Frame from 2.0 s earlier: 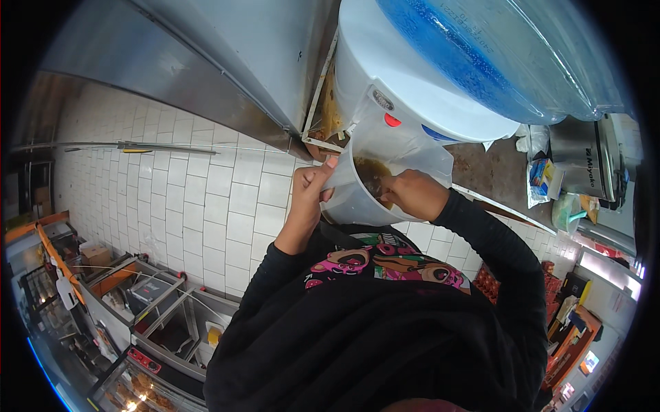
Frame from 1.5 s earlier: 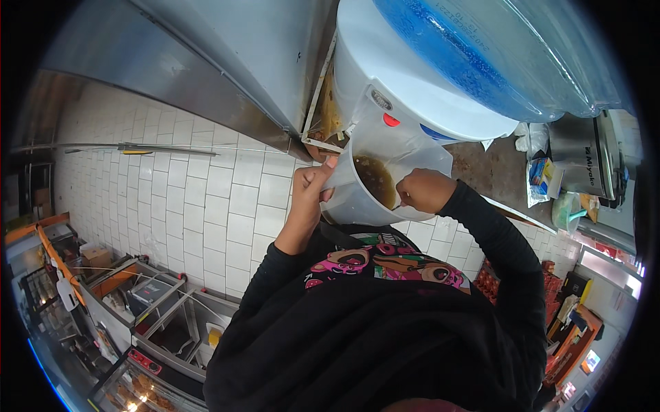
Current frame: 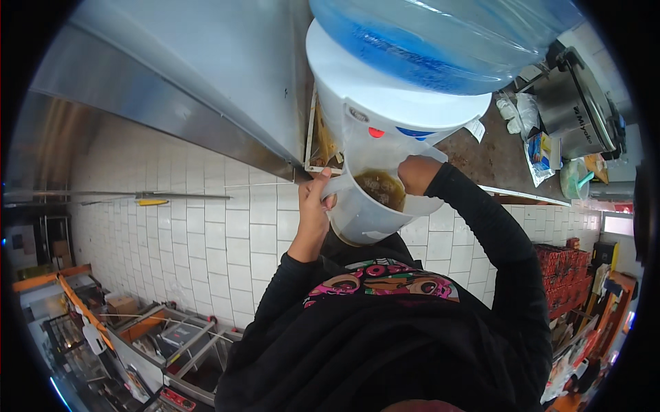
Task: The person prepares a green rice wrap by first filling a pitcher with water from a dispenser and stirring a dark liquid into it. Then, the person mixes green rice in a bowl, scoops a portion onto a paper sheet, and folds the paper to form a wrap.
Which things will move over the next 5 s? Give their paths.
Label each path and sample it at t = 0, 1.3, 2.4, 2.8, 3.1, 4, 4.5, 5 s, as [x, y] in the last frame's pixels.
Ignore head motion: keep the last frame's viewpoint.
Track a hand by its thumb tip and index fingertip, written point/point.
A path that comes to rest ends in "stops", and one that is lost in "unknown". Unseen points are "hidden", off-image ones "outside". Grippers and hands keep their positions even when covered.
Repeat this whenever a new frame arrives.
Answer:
metal spoon: hidden hidden hidden [389, 209] [384, 198] [373, 207] hidden hidden
left hand: [326, 171]/[329, 196] [311, 190]/[315, 217] [317, 190]/[321, 216] [317, 190]/[320, 217] [316, 188]/[319, 219] [316, 185]/[322, 214] stops
right hand: [407, 187]/[410, 184] [395, 191]/[398, 187] [398, 186]/[399, 185] [399, 210]/[404, 205] [386, 194]/[393, 187] [382, 199]/[382, 199] [399, 194]/[400, 192] [402, 208]/[401, 202]

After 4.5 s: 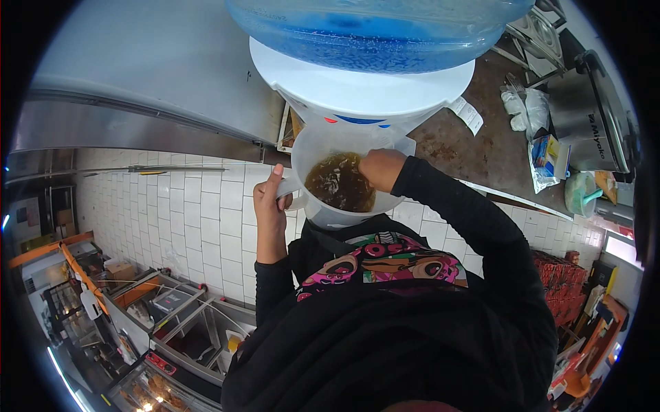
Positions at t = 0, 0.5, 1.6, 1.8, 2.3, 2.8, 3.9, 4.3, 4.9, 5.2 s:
translucent plastic pitcher: [344, 173] [343, 173] [303, 154] [318, 159] [326, 164] [341, 172] [348, 174] stops
metal spoon: hidden hidden hidden hidden hidden hidden [348, 196] [352, 193] [358, 188] [360, 186]
left hand: [275, 167]/[280, 197] [274, 163]/[278, 193] [249, 178]/[241, 164] [259, 187]/[253, 169] [264, 172]/[269, 168] [273, 169]/[278, 201] [281, 170]/[284, 199] [282, 171]/[284, 201] unknown
right hand: [372, 180]/[374, 179] [372, 195]/[373, 189] [317, 168]/[319, 163] [315, 169]/[316, 165] [341, 180]/[341, 176] [352, 200]/[357, 196] [353, 195]/[353, 189] [375, 189]/[377, 188] [353, 194]/[356, 191] [365, 184]/[369, 179]

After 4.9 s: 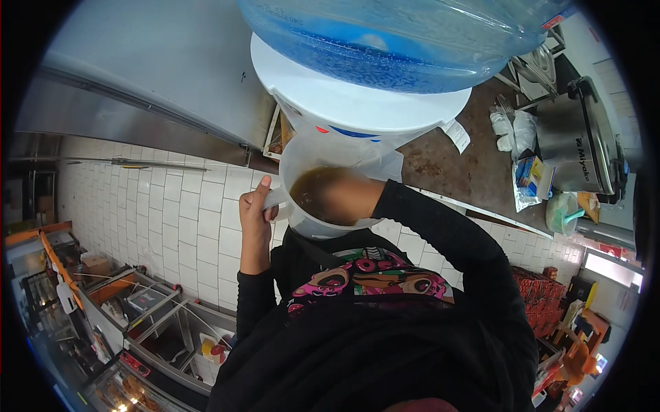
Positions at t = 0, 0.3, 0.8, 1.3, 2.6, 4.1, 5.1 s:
right hand: [337, 205]/[340, 203] [350, 196]/[354, 191] [350, 190]/[352, 187] [350, 180]/[354, 178] [355, 201]/[358, 200] [355, 189]/[358, 188] [351, 206]/[352, 205]

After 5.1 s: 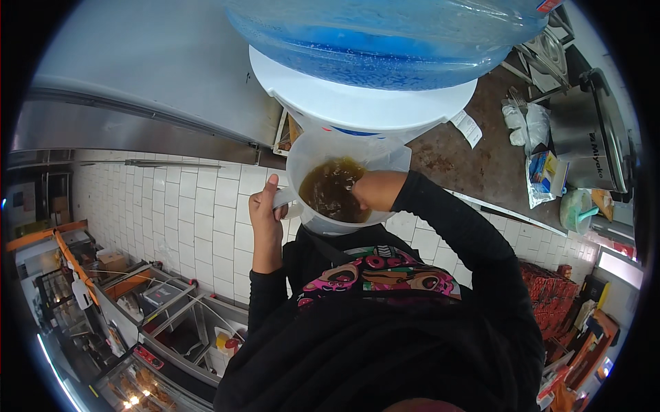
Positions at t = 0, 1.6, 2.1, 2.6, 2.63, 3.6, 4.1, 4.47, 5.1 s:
metal spoon: hidden [341, 201] [340, 202] [339, 203] [338, 206] [349, 197] [355, 192] [359, 185] hidden
right hand: [361, 203]/[362, 202] [349, 198]/[349, 194] [371, 202]/[374, 200] [347, 199]/[345, 195] [349, 202]/[347, 199] [352, 190]/[354, 190] [364, 188]/[364, 184] [369, 183]/[368, 179] [368, 183]/[371, 182]

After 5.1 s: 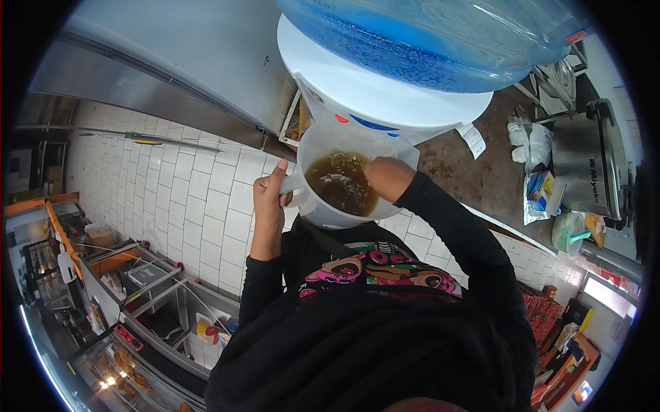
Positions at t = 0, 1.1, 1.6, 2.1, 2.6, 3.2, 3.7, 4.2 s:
right hand: [371, 180]/[374, 180] [365, 168]/[369, 167] [367, 178]/[367, 175] [365, 168]/[369, 169] [370, 171]/[372, 169] [364, 173]/[366, 173] [373, 177]/[373, 174] [372, 173]/[374, 173]

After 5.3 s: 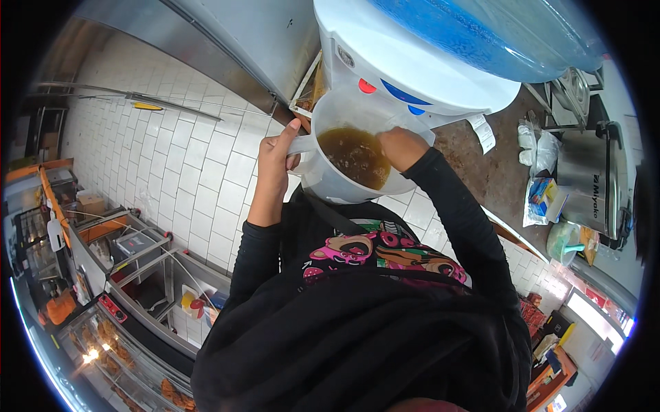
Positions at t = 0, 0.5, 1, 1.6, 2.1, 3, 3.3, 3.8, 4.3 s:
metal spoon: hidden hidden hidden hidden [365, 177] [353, 164] [349, 160] [353, 158] hidden
right hand: [384, 150]/[384, 148] [382, 148]/[381, 148] [377, 155]/[380, 156] [379, 169]/[380, 170] [378, 168]/[378, 169] [381, 155]/[385, 158] [364, 161]/[366, 163] [364, 158]/[365, 160] [369, 154]/[370, 155]

